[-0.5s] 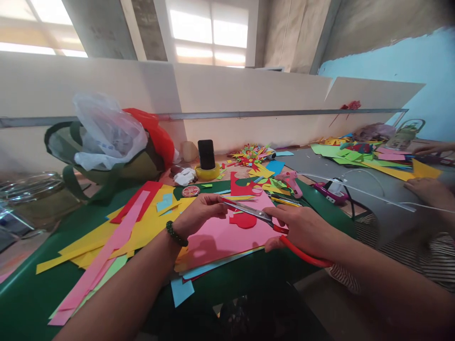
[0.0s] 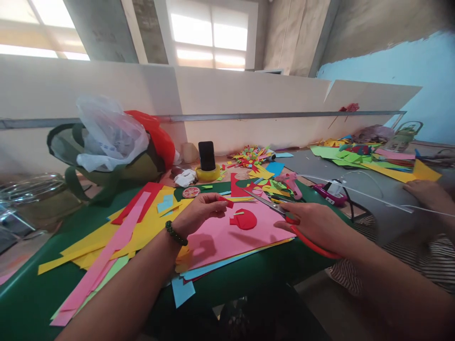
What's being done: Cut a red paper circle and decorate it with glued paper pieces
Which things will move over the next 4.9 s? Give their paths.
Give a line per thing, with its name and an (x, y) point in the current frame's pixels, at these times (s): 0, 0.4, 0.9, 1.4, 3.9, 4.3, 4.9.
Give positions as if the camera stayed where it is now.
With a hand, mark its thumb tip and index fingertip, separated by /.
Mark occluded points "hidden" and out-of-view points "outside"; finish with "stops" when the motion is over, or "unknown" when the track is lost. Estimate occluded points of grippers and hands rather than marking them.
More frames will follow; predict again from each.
red-handled scissors: (288, 218) (290, 218) (283, 216) hidden (276, 212) stops
pink hot glue gun: (290, 180) (290, 180) (290, 180) (290, 180) hidden (248, 215) (243, 218)
small red paper strip: (228, 204) (223, 195) (221, 194) (220, 196) (223, 227) stops
left hand: (231, 203)/(226, 205) (222, 193)/(223, 196) (224, 194)/(223, 195) (225, 195)/(225, 197) (223, 226)/(216, 226) (219, 229)/(214, 233) (217, 229)/(214, 235)
right hand: (278, 224)/(279, 213) (296, 221)/(282, 209) (290, 219)/(278, 212) (225, 194)/(226, 188) unknown

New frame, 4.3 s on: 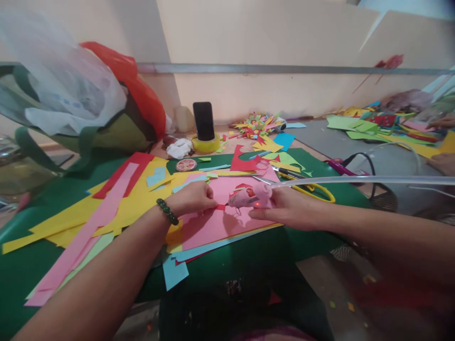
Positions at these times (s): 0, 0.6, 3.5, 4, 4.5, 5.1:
pink hot glue gun: (255, 195) (244, 199) (305, 153) (322, 156) stops
small red paper strip: (220, 207) (220, 208) (208, 161) (208, 162) (213, 164) (215, 163)
left hand: (216, 207)/(210, 212) (213, 207)/(210, 214) (212, 164)/(206, 163) (213, 166)/(206, 164) (220, 169)/(208, 169) (220, 168)/(213, 167)
right hand: (247, 214)/(253, 217) (240, 216)/(270, 217) (295, 164)/(305, 174) (291, 169)/(291, 172) (220, 173)/(214, 173) (214, 168)/(220, 173)

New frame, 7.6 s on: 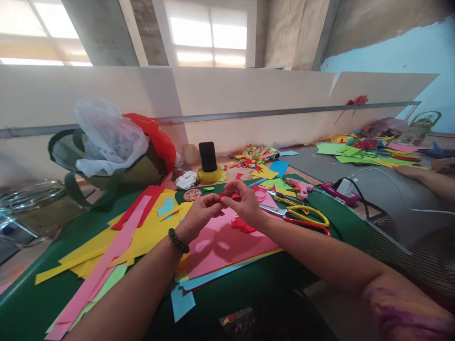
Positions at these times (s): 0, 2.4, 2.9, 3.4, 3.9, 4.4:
small yellow paper piece: hidden (232, 165) (226, 185) (225, 201) (223, 205) (181, 176)
left hand: (229, 204)/(226, 205) (196, 185)/(196, 190) (215, 190)/(214, 188) (230, 205)/(225, 205) (231, 207)/(224, 204) (186, 176)/(180, 180)
right hand: (221, 198)/(226, 189) (227, 163)/(227, 160) (226, 182)/(221, 179) (230, 197)/(221, 196) (227, 204)/(222, 206) (297, 195)/(292, 196)

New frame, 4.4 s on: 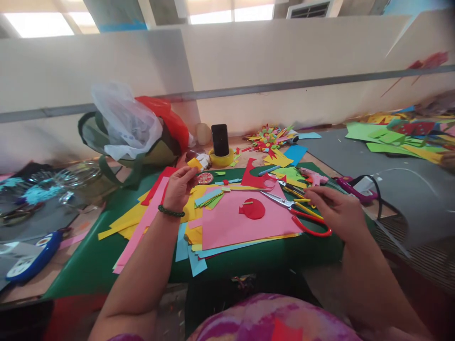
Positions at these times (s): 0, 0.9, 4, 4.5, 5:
small yellow paper piece: (194, 165) (229, 197) stops
left hand: (199, 168)/(193, 170) (227, 186)/(223, 183) (209, 174)/(208, 179) stops
right hand: (305, 193)/(301, 192) (238, 185)/(230, 184) (239, 149)/(241, 145) (230, 151)/(231, 148) (244, 146)/(245, 143)

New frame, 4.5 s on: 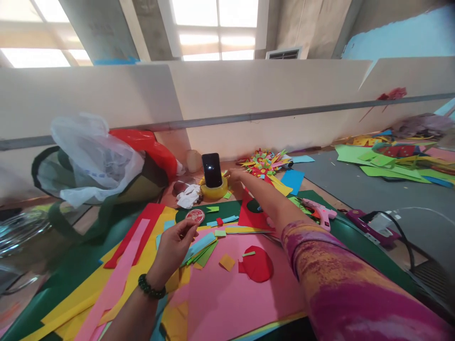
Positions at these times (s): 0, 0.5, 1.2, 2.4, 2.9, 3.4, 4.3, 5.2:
light blue paper piece: hidden hidden hidden hidden (253, 251) (229, 255) (179, 216) (218, 245)
left hand: (200, 224)/(199, 229) (201, 225)/(199, 229) (185, 218)/(185, 217) (190, 221)/(191, 220) (197, 221)/(201, 225) (233, 251)/(225, 259) (182, 217)/(173, 223) (222, 243)/(213, 250)
right hand: (224, 179)/(225, 175) (238, 173)/(240, 170) (242, 170)/(242, 169) unknown

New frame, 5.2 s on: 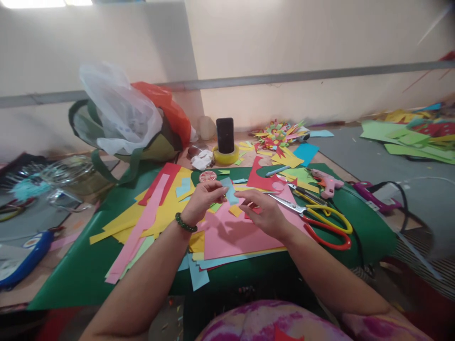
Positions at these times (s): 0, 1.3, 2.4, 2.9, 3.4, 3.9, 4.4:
light blue paper piece: (230, 191) (204, 194) (222, 193) (235, 196) (240, 197) stops
left hand: (234, 189)/(225, 196) (214, 198)/(200, 197) (227, 178)/(229, 183) (238, 188)/(233, 201) (242, 196)/(239, 197) (242, 198)/(239, 204) (236, 198)/(236, 198)
right hand: (242, 205)/(233, 198) (245, 203)/(238, 204) (240, 200)/(240, 195) (242, 200)/(245, 194) (244, 195)/(244, 197) stops

